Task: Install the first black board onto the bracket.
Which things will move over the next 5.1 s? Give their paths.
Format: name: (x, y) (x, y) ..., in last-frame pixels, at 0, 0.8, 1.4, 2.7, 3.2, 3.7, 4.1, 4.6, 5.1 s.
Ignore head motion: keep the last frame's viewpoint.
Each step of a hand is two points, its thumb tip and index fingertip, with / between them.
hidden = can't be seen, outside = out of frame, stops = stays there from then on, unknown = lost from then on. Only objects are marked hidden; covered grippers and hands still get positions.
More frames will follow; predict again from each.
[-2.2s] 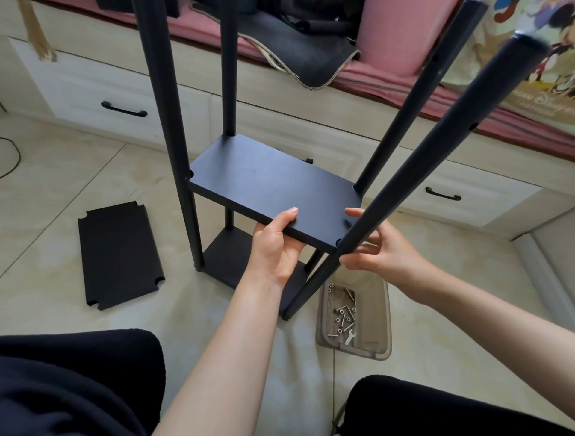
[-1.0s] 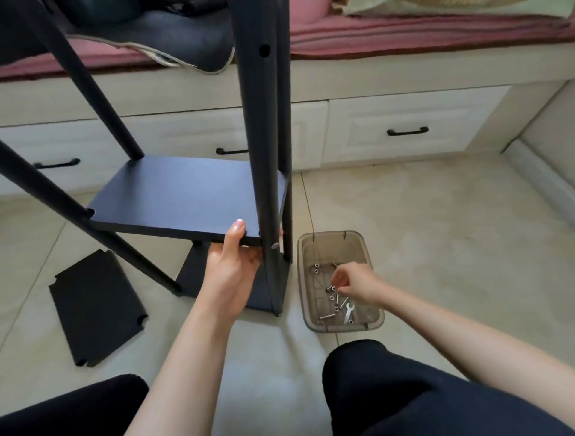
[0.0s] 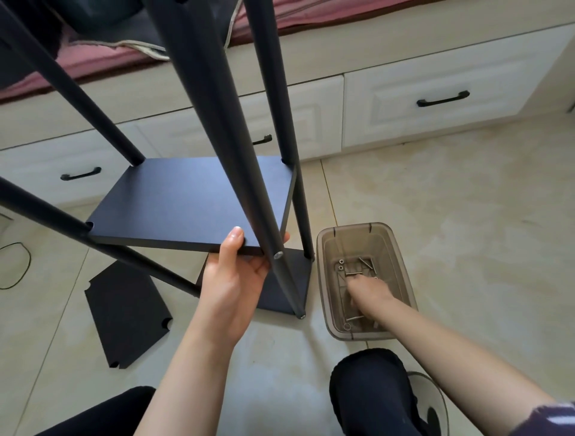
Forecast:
black four-pole rack frame: (216, 229) (188, 224) (188, 226) outside outside outside outside outside (9, 353)
black notched shelf board: (189, 202) (178, 210) (182, 211) outside outside outside outside outside outside
left hand: (244, 227)/(253, 233) (235, 236)/(245, 216) (180, 254)/(134, 253) (4, 269)/(5, 211) outside outside outside outside outside
right hand: (361, 294)/(355, 287) (290, 185)/(283, 201) (282, 178)/(273, 191) (6, 162)/(10, 183) outside outside outside outside outside

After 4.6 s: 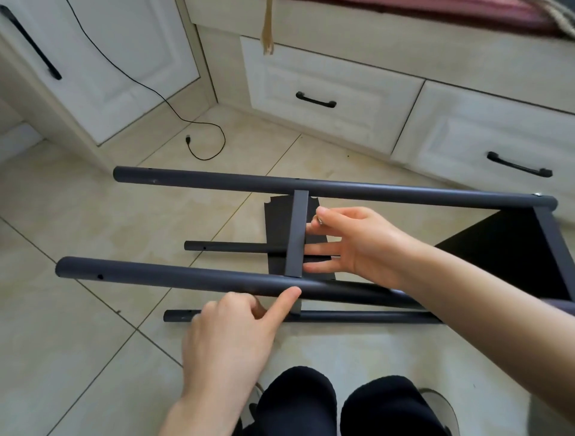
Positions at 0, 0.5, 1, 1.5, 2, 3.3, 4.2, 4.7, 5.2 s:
black four-pole rack frame: (314, 265) (325, 260) (323, 261) (321, 255) (316, 258) (317, 257) (320, 260) (323, 260) (326, 251)
black notched shelf board: (296, 238) (300, 236) (303, 236) (300, 239) (300, 245) (304, 248) (303, 250) (304, 246) (303, 245)
left hand: (299, 292)/(265, 336) (307, 289)/(276, 260) (301, 304)/(311, 238) (310, 298)/(322, 239) (318, 307)/(297, 247) (324, 312)/(306, 249) (322, 316)/(304, 252) (323, 302)/(312, 238) (315, 311)/(320, 250)
right hand: (312, 210)/(310, 229) (305, 213)/(308, 235) (304, 217)/(314, 236) (320, 162)/(336, 174) (318, 167)/(332, 172) (318, 161)/(333, 167) (318, 168)/(332, 174) (318, 165)/(331, 171) (333, 173)/(336, 180)

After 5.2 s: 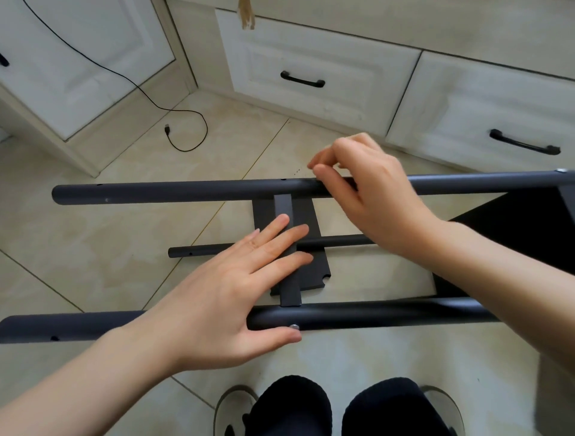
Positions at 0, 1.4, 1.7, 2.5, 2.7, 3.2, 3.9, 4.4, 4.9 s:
black four-pole rack frame: (314, 256) (326, 273) (327, 275) (328, 273) (327, 270) (326, 270) stops
black notched shelf board: (287, 250) (286, 273) (286, 273) (286, 269) (286, 267) stops
left hand: (303, 329)/(308, 254) (301, 358)/(302, 291) (301, 358)/(302, 293) (298, 358)/(303, 290) (299, 354)/(302, 288) (300, 354)/(305, 287) stops
right hand: (319, 164)/(323, 172) (291, 315)/(294, 316) (294, 319)/(296, 319) (293, 318)/(304, 322) (296, 317)/(305, 320) (291, 307)/(305, 318) (290, 312)/(294, 315) (291, 310)/(296, 314) (295, 311)/(305, 318)

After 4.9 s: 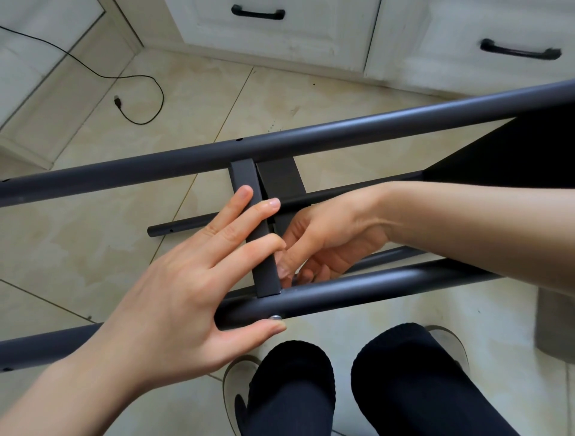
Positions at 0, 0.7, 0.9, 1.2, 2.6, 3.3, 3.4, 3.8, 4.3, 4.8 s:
black four-pole rack frame: (304, 223) (301, 223) (300, 223) (299, 223) (300, 223) (299, 227) (297, 231) (312, 254) (315, 255) (315, 242)
black notched shelf board: (257, 227) (257, 226) (256, 226) (257, 226) (258, 226) (256, 227) (256, 231) (254, 262) (255, 251) (253, 234)
left hand: (283, 322)/(282, 249) (285, 318)/(282, 248) (285, 321)/(282, 248) (284, 317)/(281, 246) (282, 317)/(283, 229) (284, 320)/(291, 217) (285, 321)/(293, 216) (280, 351)/(257, 257) (194, 349)/(209, 358) (182, 281)/(185, 269)
right hand: (277, 279)/(287, 285) (275, 277)/(289, 283) (278, 278)/(283, 282) (274, 276)/(287, 283) (280, 277)/(290, 277) (279, 271)/(279, 277) (280, 274)/(281, 278) (300, 327)/(301, 310) (305, 313)/(300, 305) (310, 262)/(296, 250)

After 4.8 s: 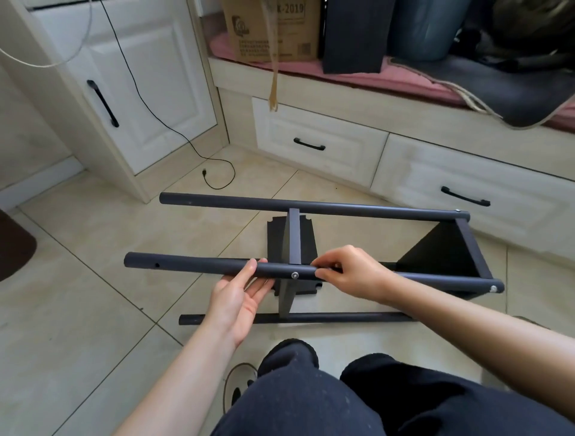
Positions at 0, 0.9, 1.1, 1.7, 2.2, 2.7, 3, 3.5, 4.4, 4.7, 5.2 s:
black four-pole rack frame: (319, 261) (391, 225) (436, 229) (514, 269) (514, 279) (502, 265) (494, 276) (490, 273) (442, 254) (436, 259) (437, 258)
black notched shelf board: (291, 250) (395, 195) (457, 202) (549, 246) (534, 256) (511, 236) (502, 251) (497, 251) (445, 246) (439, 251) (439, 251)
left hand: (254, 263)/(254, 260) (400, 154)/(389, 147) (480, 157)/(467, 149) (534, 220)/(531, 202) (524, 262)/(551, 239) (440, 234)/(465, 206) (428, 265)/(444, 241) (416, 250)/(444, 241) (424, 175)/(419, 171) (421, 186)/(406, 173) (410, 189)/(417, 168)
right hand: (315, 269)/(308, 266) (433, 235)/(424, 229) (479, 253)/(472, 246) (525, 307)/(521, 320) outside (568, 266)/(574, 262) (551, 300)/(549, 289) outside/(552, 286) (494, 188)/(493, 195) (483, 189)/(480, 190) (475, 191)/(468, 185)

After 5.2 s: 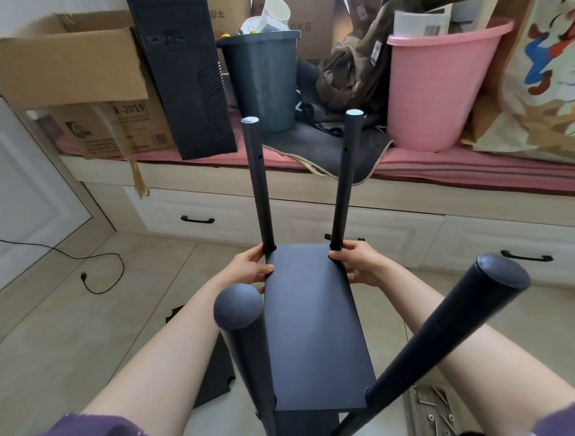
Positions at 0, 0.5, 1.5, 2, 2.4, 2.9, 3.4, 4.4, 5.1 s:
black four-pole rack frame: (314, 333) (315, 337) (307, 336) (301, 341) (299, 343) (308, 344) (307, 349) (318, 334) (314, 341)
black notched shelf board: (314, 324) (315, 326) (307, 327) (301, 332) (300, 333) (307, 326) (307, 334) (319, 318) (313, 318)
left hand: (272, 271)/(277, 246) (281, 267)/(280, 247) (285, 261)/(272, 243) (280, 267)/(280, 245) (277, 268)/(274, 261) (246, 309)/(253, 304) (228, 389)/(252, 362) (192, 234)/(208, 235) (162, 248)/(175, 261)
right hand: (329, 256)/(325, 249) (339, 259)/(330, 252) (339, 242)/(339, 245) (334, 251)/(334, 250) (330, 259)/(336, 262) (359, 267)/(361, 269) (366, 268)/(369, 267) (399, 357)/(410, 347) (420, 370)/(410, 366)

